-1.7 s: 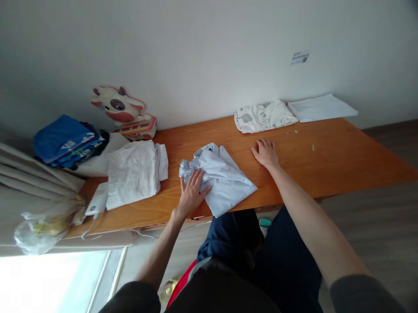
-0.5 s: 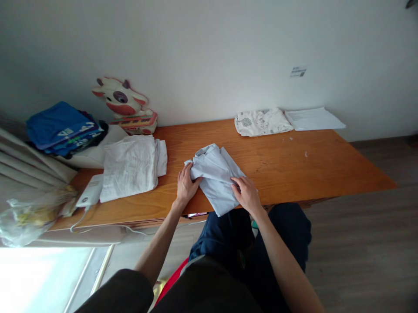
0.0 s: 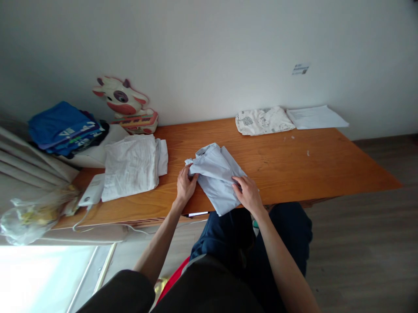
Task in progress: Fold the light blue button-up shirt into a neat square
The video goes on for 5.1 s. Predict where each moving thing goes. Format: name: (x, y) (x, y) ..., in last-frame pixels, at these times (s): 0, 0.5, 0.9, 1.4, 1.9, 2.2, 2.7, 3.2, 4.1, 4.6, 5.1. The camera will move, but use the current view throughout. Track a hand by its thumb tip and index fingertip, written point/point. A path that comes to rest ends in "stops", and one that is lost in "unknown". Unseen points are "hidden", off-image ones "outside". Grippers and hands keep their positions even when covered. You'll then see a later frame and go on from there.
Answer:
light blue button-up shirt: (219, 178) (219, 178) (218, 178) (218, 178) (218, 178) (218, 178) (218, 178) (218, 177) (223, 178) (244, 213) (233, 208)
left hand: (197, 174)/(194, 164) (197, 174)/(195, 168) (197, 174)/(194, 168) (197, 174)/(193, 168) (197, 173)/(193, 167) (197, 173)/(193, 167) (197, 173)/(193, 167) (197, 173)/(193, 168) (200, 182)/(200, 176) (270, 304)/(273, 310) (202, 206)/(203, 211)
right hand: (234, 185)/(231, 178) (234, 185)/(232, 179) (234, 184)/(232, 179) (234, 185)/(231, 179) (234, 185)/(232, 179) (234, 184)/(232, 179) (234, 184)/(232, 179) (236, 187)/(234, 181) (223, 226)/(223, 211) unknown

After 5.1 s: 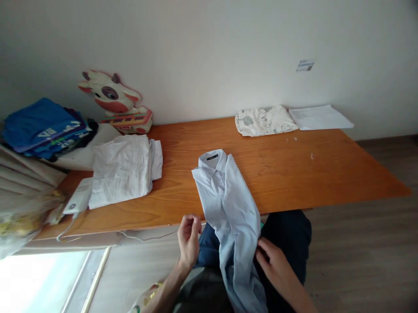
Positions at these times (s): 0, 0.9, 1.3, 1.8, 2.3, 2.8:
light blue button-up shirt: (232, 217) (246, 218) (238, 225) (231, 221) (232, 204) (233, 199)
left hand: (197, 216)/(198, 221) (231, 206)/(225, 208) (194, 202)/(192, 211) (181, 205)/(182, 194) (214, 178)/(211, 166) (225, 252)/(228, 253)

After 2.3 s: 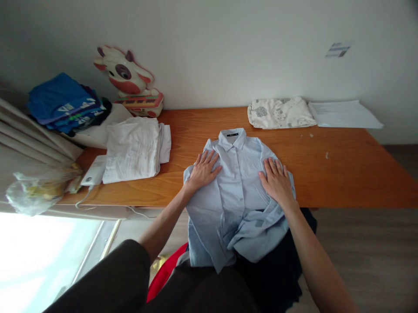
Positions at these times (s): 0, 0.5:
left hand: (220, 168)/(219, 155) (225, 238)/(228, 240)
right hand: (262, 174)/(265, 160) (234, 233)/(232, 223)

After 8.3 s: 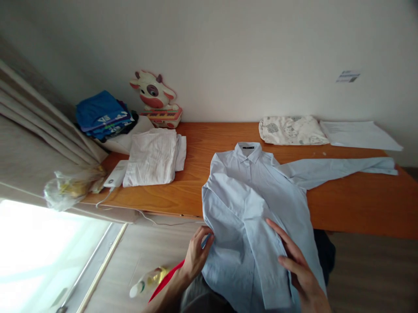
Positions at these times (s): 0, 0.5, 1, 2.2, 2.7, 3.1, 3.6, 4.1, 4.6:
light blue button-up shirt: (255, 222) (254, 219) (252, 217) (259, 220) (256, 222) (251, 220) (247, 220) (248, 222) (244, 222)
left hand: (213, 238)/(214, 236) (209, 233)/(211, 235) (197, 238)/(196, 242) (218, 233)/(215, 241) (200, 235)/(198, 240) (201, 236)/(198, 242) (202, 235)/(199, 237) (194, 221)/(197, 229) (187, 224)/(188, 230)

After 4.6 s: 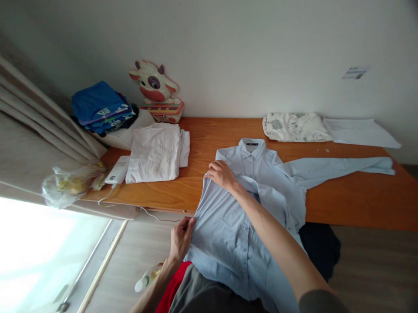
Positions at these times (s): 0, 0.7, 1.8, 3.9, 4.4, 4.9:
light blue button-up shirt: (251, 217) (251, 217) (252, 215) (250, 208) stops
left hand: (195, 220)/(195, 226) (204, 244)/(201, 243) (205, 186)/(203, 188) (204, 180)/(208, 177) (205, 180)/(202, 175) (205, 179)/(201, 171)

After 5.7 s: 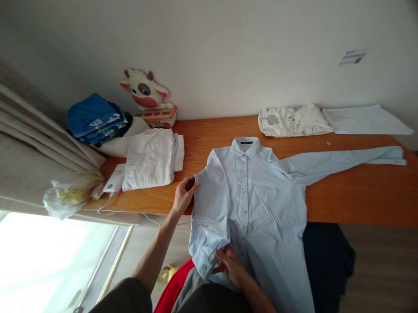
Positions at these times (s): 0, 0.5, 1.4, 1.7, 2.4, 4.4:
left hand: (199, 183)/(198, 177) (194, 177)/(195, 176) (186, 177)/(187, 182) (185, 177)/(185, 183) (191, 173)/(189, 173) (197, 225)/(194, 230)

